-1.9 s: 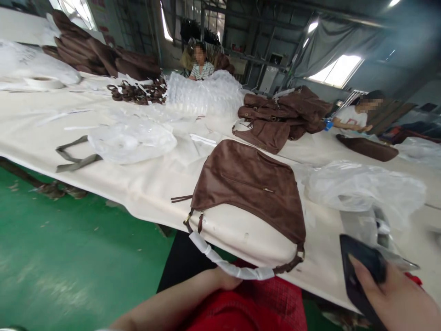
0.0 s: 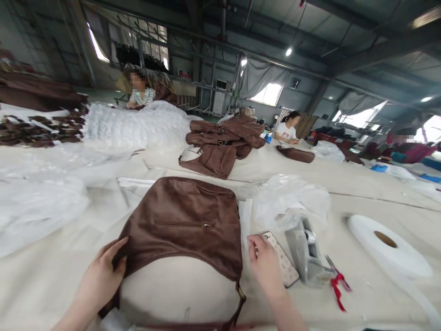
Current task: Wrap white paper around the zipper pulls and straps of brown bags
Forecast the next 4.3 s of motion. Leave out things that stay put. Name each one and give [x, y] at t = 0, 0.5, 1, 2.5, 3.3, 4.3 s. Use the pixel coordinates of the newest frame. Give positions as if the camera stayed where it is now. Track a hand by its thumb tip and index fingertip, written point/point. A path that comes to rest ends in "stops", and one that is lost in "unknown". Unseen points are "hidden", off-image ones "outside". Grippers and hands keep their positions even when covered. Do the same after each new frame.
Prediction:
brown leather shoulder bag: [187, 223] [182, 228] [182, 228] [185, 242] [197, 236] [197, 237]
white paper strip: [245, 221] [247, 222] [231, 242] outside outside outside
left hand: [124, 251]/[129, 237] [89, 278]/[86, 264] [107, 320]/[115, 290] outside outside outside
right hand: [248, 244]/[243, 241] [252, 243]/[252, 238] [228, 256]/[233, 246] outside [131, 281]/[134, 280] [115, 312]/[119, 308]

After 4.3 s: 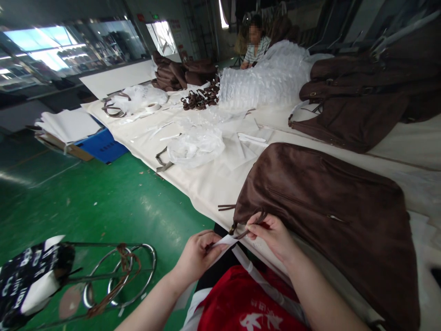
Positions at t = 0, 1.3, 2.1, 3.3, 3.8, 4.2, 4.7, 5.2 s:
white paper strip: [222, 245] [201, 293] [211, 280] [221, 265] [241, 236] [246, 233] [240, 232] [237, 228]
left hand: [226, 245]/[224, 251] [230, 259]/[213, 273] [229, 245]/[215, 260] [238, 234]/[232, 249] [243, 234]/[240, 245] [241, 230]/[240, 240] [240, 229]/[239, 240] [234, 228]/[235, 235]
right hand: [249, 227]/[249, 226] [236, 242]/[232, 256] [243, 240]/[244, 240] [256, 237]/[247, 225] [256, 235]/[248, 227] [256, 236]/[247, 227] [246, 228]/[246, 241] [240, 225]/[242, 238]

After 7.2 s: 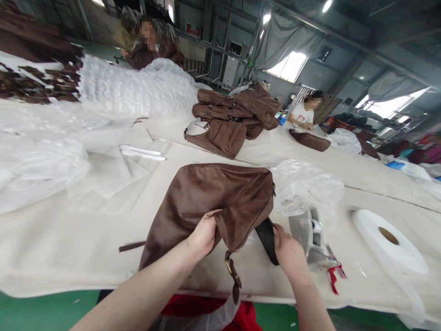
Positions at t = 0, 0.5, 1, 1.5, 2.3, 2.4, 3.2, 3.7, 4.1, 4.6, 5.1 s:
brown leather shoulder bag: hidden [208, 206] [205, 204] [204, 205] [207, 206] [207, 205] [208, 205] [211, 216] [219, 225] [223, 229] [224, 228]
phone in patterned case: [269, 241] [267, 240] [261, 227] [259, 239] [261, 231] [261, 232] [276, 245] [286, 254] [280, 250] stops
white paper strip: hidden hidden hidden hidden hidden hidden hidden hidden outside [126, 321] [137, 304]
right hand: [275, 232]/[272, 228] [275, 239]/[274, 230] [257, 226]/[265, 224] [263, 221]/[263, 218] [258, 229]/[264, 222] [258, 234]/[265, 220] [256, 240]/[253, 233] [268, 239]/[270, 225] [220, 268]/[216, 255] [137, 301]/[145, 315] [145, 289]/[147, 306]

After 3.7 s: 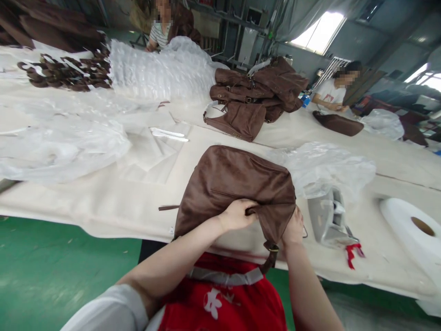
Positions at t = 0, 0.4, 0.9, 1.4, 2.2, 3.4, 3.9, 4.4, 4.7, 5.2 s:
brown leather shoulder bag: [236, 188] [246, 193] [247, 199] [247, 199] [247, 197] hidden hidden [240, 201] [234, 204] [234, 203]
phone in patterned case: [303, 230] [297, 223] stops
white paper strip: hidden [158, 269] [173, 256] [180, 248] [180, 237] hidden hidden [164, 240] [157, 245] [159, 245]
small piece of clear tape: hidden hidden hidden hidden hidden [344, 232] [348, 249] [242, 249] [158, 248] hidden
left hand: [260, 220]/[262, 207] [153, 217]/[157, 218] [173, 268]/[165, 284] [176, 247]/[175, 261] [171, 252]/[177, 235] unknown
right hand: [286, 215]/[288, 204] [247, 226]/[243, 216] [180, 245]/[184, 257] [184, 239]/[185, 252] [180, 236]/[182, 249] [354, 233]/[345, 234] [352, 255]/[347, 257] unknown

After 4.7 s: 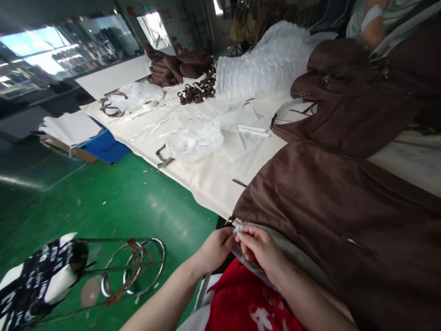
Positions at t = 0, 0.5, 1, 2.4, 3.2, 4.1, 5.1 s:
brown leather shoulder bag: [338, 221] [336, 219] [336, 219] [337, 219] [335, 222] [241, 126] [254, 191]
white paper strip: [238, 228] [238, 228] [231, 239] [237, 236] [226, 260] [244, 244] hidden
left hand: [238, 236]/[237, 247] [238, 231]/[233, 244] [234, 241]/[233, 247] [233, 236]/[230, 246] [228, 203]/[229, 201] [302, 178]/[306, 154] [217, 180]/[199, 169]
right hand: [237, 231]/[237, 240] [236, 236]/[239, 245] [236, 238]/[234, 243] [234, 238]/[234, 248] [359, 284]/[356, 276] [359, 273]/[349, 273] [430, 274]/[419, 264]

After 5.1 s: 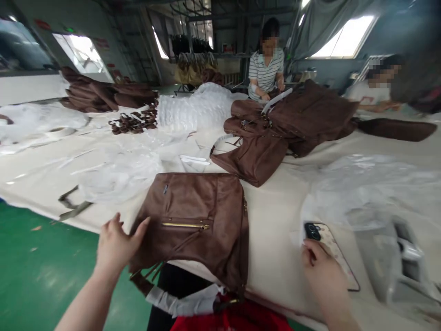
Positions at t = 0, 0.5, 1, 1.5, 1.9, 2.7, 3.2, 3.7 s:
brown leather shoulder bag: [193, 222] [211, 222] [211, 227] [211, 227] [211, 227] [211, 227] [211, 227] [208, 229]
white paper strip: [303, 225] [303, 225] [303, 225] [302, 224] [301, 224] [187, 264] [195, 276] [133, 306]
left hand: [152, 221]/[128, 212] [196, 217]/[183, 204] [192, 227]/[188, 214] [199, 234]/[198, 225] [198, 237]/[199, 230] [202, 250]/[201, 257] [193, 269]/[190, 278] [163, 266]/[159, 284]
right hand: [308, 250]/[305, 245] [303, 246]/[299, 241] [304, 245]/[301, 237] [302, 238]/[300, 241] [303, 237]/[299, 235] outside [214, 256]/[207, 256] [198, 277]/[199, 274]

